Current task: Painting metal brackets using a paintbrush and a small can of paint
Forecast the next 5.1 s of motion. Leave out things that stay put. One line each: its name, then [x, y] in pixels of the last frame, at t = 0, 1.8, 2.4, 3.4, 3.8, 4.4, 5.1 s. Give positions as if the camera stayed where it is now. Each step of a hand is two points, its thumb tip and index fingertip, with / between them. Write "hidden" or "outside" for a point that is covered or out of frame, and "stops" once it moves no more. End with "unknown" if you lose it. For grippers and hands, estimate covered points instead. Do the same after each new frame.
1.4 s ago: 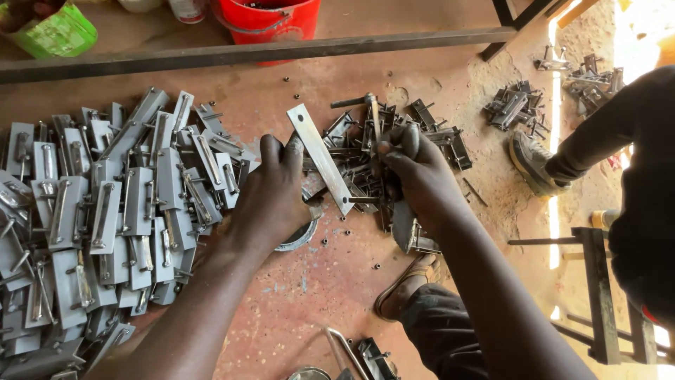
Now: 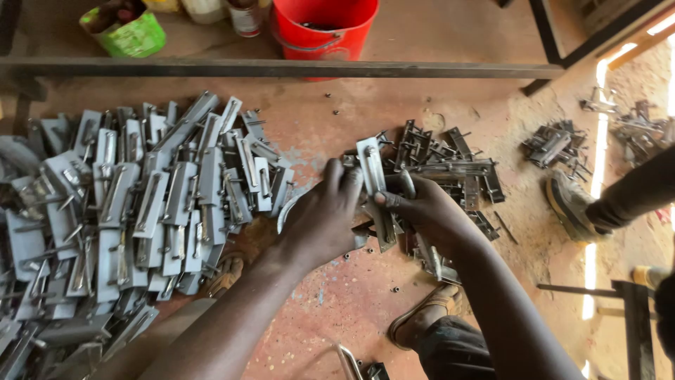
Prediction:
grey painted angle bracket: [374, 190] outside stops
metal angle bracket with holes: hidden hidden hidden [364, 318] outside outside outside
steel U-bolt: hidden hidden hidden [359, 279] outside outside outside
paint-covered flat paintbrush: [419, 227] hidden hidden [396, 309] outside outside outside
left hand: [360, 230]/[357, 178] [297, 153]/[316, 143] [389, 176]/[377, 165] [341, 321]/[337, 309] outside outside outside
right hand: [361, 193]/[366, 184] [299, 258]/[309, 251] [393, 213]/[396, 210] [369, 330]/[363, 304] outside outside outside

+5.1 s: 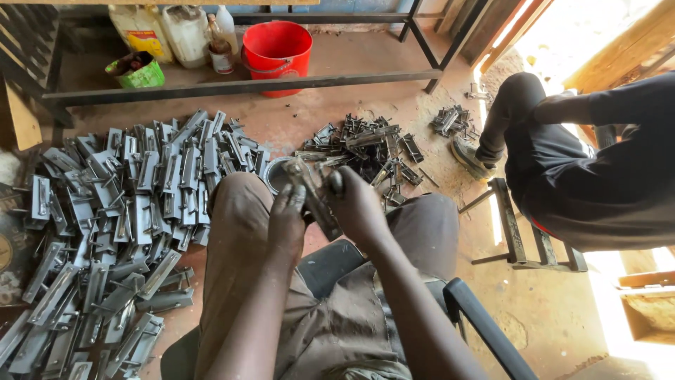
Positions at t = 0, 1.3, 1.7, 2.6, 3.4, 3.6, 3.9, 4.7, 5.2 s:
metal angle bracket with holes: [313, 198] [301, 153] [323, 140] [293, 77] [294, 78] [293, 74] [292, 84] [304, 116] [302, 107]
steel U-bolt: [316, 196] [343, 202] [332, 205] stops
paint-covered flat paintbrush: [335, 186] [356, 200] [351, 134] [316, 134] [287, 155] [313, 140] [321, 131] [326, 95] [323, 90]
left hand: [294, 187]/[294, 185] [298, 133]/[299, 138] [325, 124]/[328, 128] [285, 80]/[290, 82] [288, 83]/[289, 83] [284, 80]/[286, 78] [283, 88]/[283, 87] [290, 113]/[291, 108] [291, 105]/[296, 101]
right hand: [326, 193]/[332, 185] [337, 192]/[339, 192] [335, 123]/[340, 138] [315, 114]/[318, 129] [290, 142]/[291, 145] [309, 135]/[309, 138] [335, 116]/[328, 128] [341, 84]/[342, 94] [338, 80]/[339, 89]

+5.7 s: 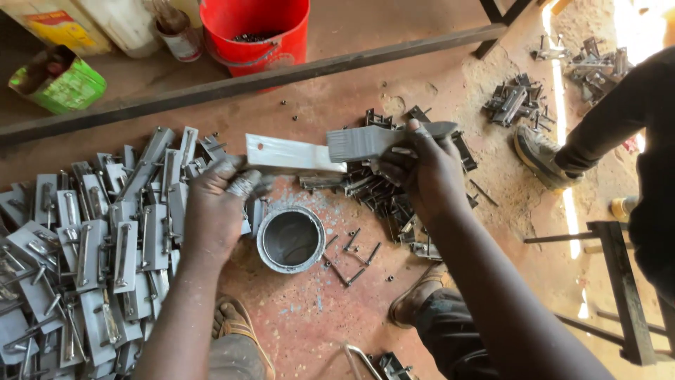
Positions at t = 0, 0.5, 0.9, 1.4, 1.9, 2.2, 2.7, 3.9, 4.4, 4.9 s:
metal angle bracket with holes: [293, 156] [278, 155] [298, 180] [282, 166] [294, 169] [279, 160] [292, 164] [276, 201] [289, 217] [282, 205]
paint-covered flat paintbrush: [388, 138] [388, 140] [337, 141] [314, 151] [314, 163] [354, 140] [337, 145] [403, 136] [395, 135] [359, 165]
left hand: [258, 175]/[264, 164] [240, 165]/[249, 156] [259, 170]/[267, 175] [243, 169]/[250, 171] [262, 168]/[265, 162] [237, 166]/[246, 169] [258, 163]/[262, 161] [253, 202]/[275, 193] [274, 224]/[282, 217] [252, 210]/[258, 201]
right hand: [409, 123]/[408, 131] [406, 121]/[406, 129] [354, 123]/[354, 131] [329, 131]/[337, 136] [321, 154]/[327, 147] [351, 128]/[357, 127] [350, 124]/[354, 127] [407, 115]/[409, 125] [404, 111]/[403, 121] [364, 138]/[364, 149]

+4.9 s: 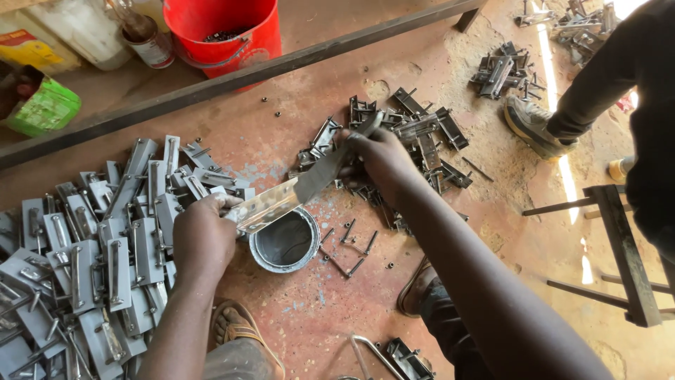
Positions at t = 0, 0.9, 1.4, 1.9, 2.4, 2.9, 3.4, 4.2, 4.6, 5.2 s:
metal angle bracket with holes: [264, 207] [283, 201] [263, 187] [267, 189] [262, 183] [265, 190] [260, 187] [251, 182] [265, 194] [271, 190]
paint-covered flat paintbrush: [337, 158] [333, 164] [358, 144] [328, 158] [357, 145] [347, 142] [339, 138] [326, 144] [284, 175] [327, 139]
left hand: [233, 215]/[239, 206] [245, 196]/[247, 193] [215, 184]/[214, 183] [222, 180]/[224, 177] [211, 177]/[213, 171] [220, 181]/[224, 178] [211, 182]/[216, 179] [211, 177]/[219, 181] [229, 184]/[236, 188] [223, 181]/[234, 183]
right hand: [339, 130]/[342, 141] [329, 146]/[335, 153] [358, 130]/[361, 134] [326, 127]/[327, 138] [360, 120]/[362, 131] [352, 118]/[352, 132] [344, 122]/[347, 129] [319, 140]/[329, 135] [289, 168]/[297, 154] [327, 121]/[332, 123]

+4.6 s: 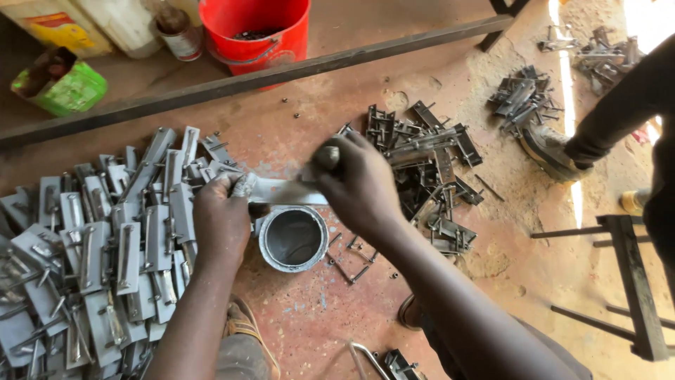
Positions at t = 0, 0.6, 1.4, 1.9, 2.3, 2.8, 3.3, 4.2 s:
metal angle bracket with holes: [287, 191] [294, 188] [278, 178] [301, 184] [290, 192] [319, 198] [269, 202] [296, 195]
paint-covered flat paintbrush: [311, 174] [356, 142] [356, 150] [324, 159] [397, 143] [401, 124] [387, 134] [314, 167]
left hand: [254, 178]/[260, 183] [249, 175]/[258, 178] [225, 167]/[233, 166] [250, 169]/[258, 170] [244, 176]/[251, 172] [307, 199]/[311, 202] [265, 190]/[267, 183] [244, 178]/[249, 168]
right hand: [317, 167]/[326, 155] [359, 125]/[362, 128] [355, 137]/[361, 137] [334, 141]/[338, 143] [396, 129]/[400, 131] [408, 108]/[413, 113] [400, 115]/[400, 123] [325, 149]/[329, 152]

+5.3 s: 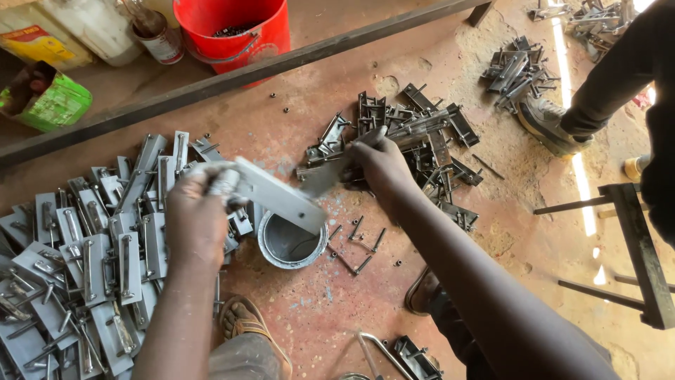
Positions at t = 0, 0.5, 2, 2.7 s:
metal angle bracket with holes: [276, 196] [296, 192] [268, 178] [258, 174]
paint-covered flat paintbrush: [344, 161] [282, 195] [350, 147] [357, 157]
left hand: [231, 177]/[239, 168] [255, 190]/[244, 182] [218, 172]/[220, 167] [208, 166]/[215, 158]
right hand: [347, 149]/[347, 150] [281, 201]/[285, 186] [343, 134]/[348, 139] [360, 135]/[360, 152]

